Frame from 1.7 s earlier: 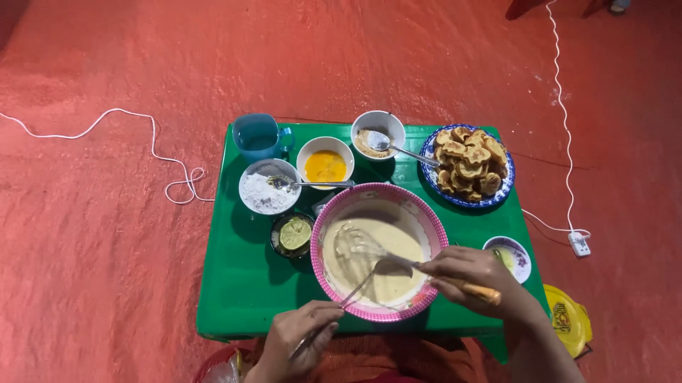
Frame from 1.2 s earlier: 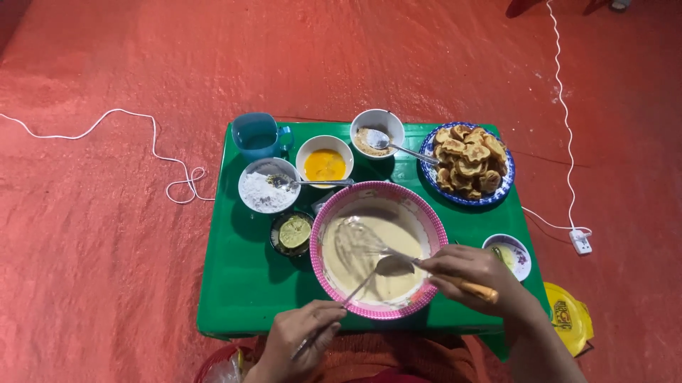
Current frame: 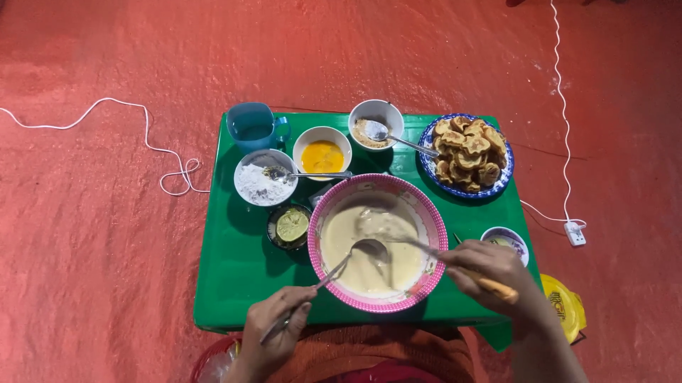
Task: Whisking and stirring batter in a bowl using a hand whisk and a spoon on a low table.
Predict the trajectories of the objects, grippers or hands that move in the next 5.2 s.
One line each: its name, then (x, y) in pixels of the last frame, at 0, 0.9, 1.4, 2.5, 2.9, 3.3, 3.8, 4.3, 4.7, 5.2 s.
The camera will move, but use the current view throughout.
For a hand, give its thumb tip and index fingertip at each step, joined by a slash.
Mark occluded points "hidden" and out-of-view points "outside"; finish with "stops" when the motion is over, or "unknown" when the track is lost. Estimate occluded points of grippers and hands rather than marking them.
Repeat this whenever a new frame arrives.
wire whisk with wooden handle: (432, 251) (446, 253) (429, 247) (413, 270) (412, 270) (406, 268) (427, 253) (444, 267) (454, 257) (426, 256)
long metal ladle: (323, 282) (315, 275) (325, 288) (351, 290) (348, 293) (347, 292) (337, 296) (316, 277) (316, 280) (335, 294)
left hand: (309, 308)/(314, 295) (304, 304)/(307, 290) (313, 311)/(319, 297) (336, 318)/(343, 306) (332, 318)/(341, 305) (333, 318)/(341, 304) (322, 323)/(331, 311) (310, 307)/(314, 293) (310, 309)/(313, 295) (326, 320)/(330, 307)
right hand: (450, 275)/(440, 262) (469, 276)/(459, 262) (447, 271)/(438, 256) (433, 291)/(424, 278) (433, 290)/(425, 278) (426, 291)/(421, 281) (448, 277)/(441, 264) (474, 290)/(467, 276) (482, 284)/(474, 269) (448, 285)/(439, 270)

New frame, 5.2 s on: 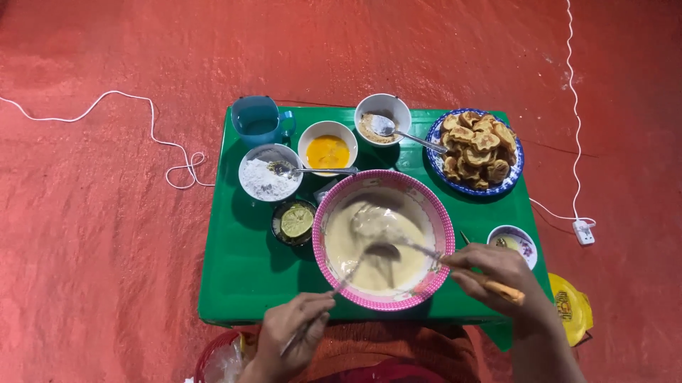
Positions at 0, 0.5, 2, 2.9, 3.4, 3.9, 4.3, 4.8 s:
wire whisk with wooden handle: (432, 253) (430, 245) (417, 270) (417, 270) (417, 270) (417, 270) (417, 270) (431, 264)
long metal ladle: (338, 289) (329, 281) (321, 276) (324, 274) (335, 275) (410, 270) (445, 259) (445, 260)
small metal spoon: (313, 170) (313, 170) (311, 173) (283, 197) (290, 206) stops
left hand: (328, 316)/(332, 303) (320, 308)/(324, 294) (315, 302)/(316, 290) (319, 302)/(319, 289) (339, 292)/(336, 279) (394, 288)/(380, 276) (447, 327)/(465, 297) (465, 306)/(475, 293)
right hand: (454, 282)/(444, 267) (453, 274)/(447, 259) (350, 176)/(354, 170) (304, 211)/(283, 200) (384, 299)/(348, 271) (417, 286)/(393, 273) (471, 323)/(465, 312) (448, 286)/(445, 280)

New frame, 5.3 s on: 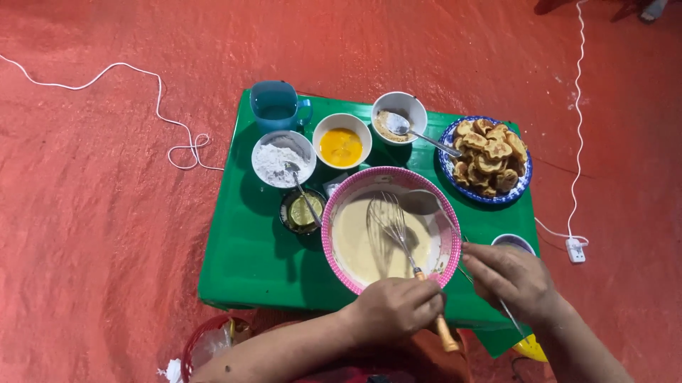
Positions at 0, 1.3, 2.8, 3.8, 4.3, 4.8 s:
wire whisk with wooden handle: (412, 263) (346, 258) (346, 263) (344, 268) (325, 276) (316, 285)
long metal ladle: (465, 247) (371, 158) (440, 73) (490, 105) (447, 255) (432, 268)
left hand: (438, 305)/(439, 296) (350, 299)/(341, 275) (350, 297)/(339, 275) (340, 297)/(336, 283) (316, 303)/(311, 294) (304, 312)/(298, 302)
right hand: (470, 277)/(466, 261) (372, 166)/(366, 153) (485, 51)/(488, 29) (563, 86)/(571, 54) (454, 296)/(451, 285) (434, 306)/(430, 297)

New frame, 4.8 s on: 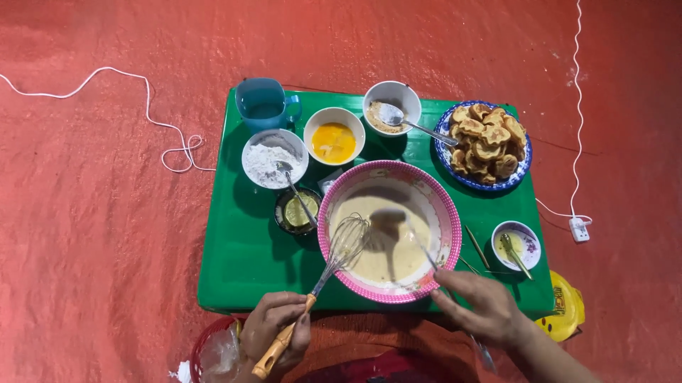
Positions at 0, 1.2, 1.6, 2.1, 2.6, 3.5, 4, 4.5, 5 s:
wire whisk with wooden handle: (318, 289) (344, 295) (321, 293) (335, 294) (335, 295) (346, 292) (317, 277) (360, 305) (344, 292)
long metal ladle: (435, 266) (466, 271) (439, 265) (407, 207) (412, 219) (395, 267) (447, 282) (405, 256) (404, 264)
left hand: (307, 317)/(301, 308) (331, 328)/(338, 315) (308, 321)/(306, 316) (322, 322)/(324, 315) (324, 326)/(325, 316) (335, 323)/(333, 309) (309, 303)/(307, 296) (349, 335)/(348, 329) (331, 321)/(333, 314)
right hand: (438, 304)/(435, 296) (481, 304)/(469, 283) (440, 297)/(447, 287) (399, 208)/(407, 209) (405, 225)/(412, 223) (387, 292)/(385, 277) (463, 324)/(457, 307) (411, 288)/(404, 272) (417, 301)/(415, 294)

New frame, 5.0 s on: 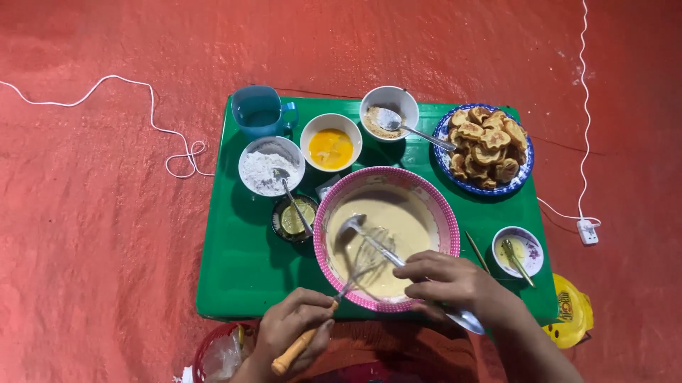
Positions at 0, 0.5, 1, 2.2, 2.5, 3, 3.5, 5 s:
wire whisk with wooden handle: (341, 295) (325, 283) (318, 286) (334, 281) (315, 286) (313, 295) (315, 298) (314, 309)
long metal ladle: (403, 266) (462, 282) (433, 288) (474, 263) (457, 294) (465, 288) (462, 286) (440, 264)
left hand: (329, 323)/(330, 317) (315, 313)/(310, 297) (308, 313)/(304, 303) (318, 323)/(326, 313) (303, 317)/(306, 303) (299, 318)/(302, 308) (300, 316)/(303, 312) (299, 325)/(299, 324)
right hand: (416, 304)/(413, 297) (470, 340)/(467, 312) (455, 332)/(452, 327) (497, 294)/(482, 285) (496, 320)/(478, 316) (502, 315)/(486, 310) (498, 312)/(482, 307) (464, 299)/(448, 287)

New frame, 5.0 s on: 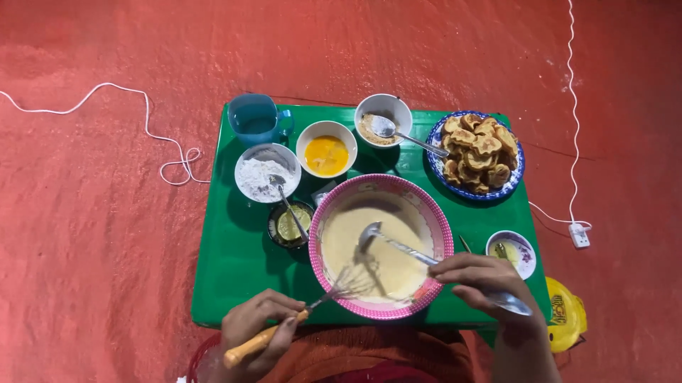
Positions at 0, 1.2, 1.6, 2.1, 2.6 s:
wire whisk with wooden handle: (309, 309) (313, 289) (314, 270) (302, 283) (311, 264)
long metal ladle: (433, 263) (438, 249) (429, 289) (440, 294) (432, 298)
left hand: (294, 325)/(294, 324) (297, 316)/(306, 305) (306, 297)/(308, 284) (288, 300)/(283, 286) (311, 278)/(305, 252)
right hand: (457, 296)/(441, 285) (444, 282)/(437, 267) (453, 316)/(442, 309) (460, 322)/(451, 315) (444, 331)/(440, 328)

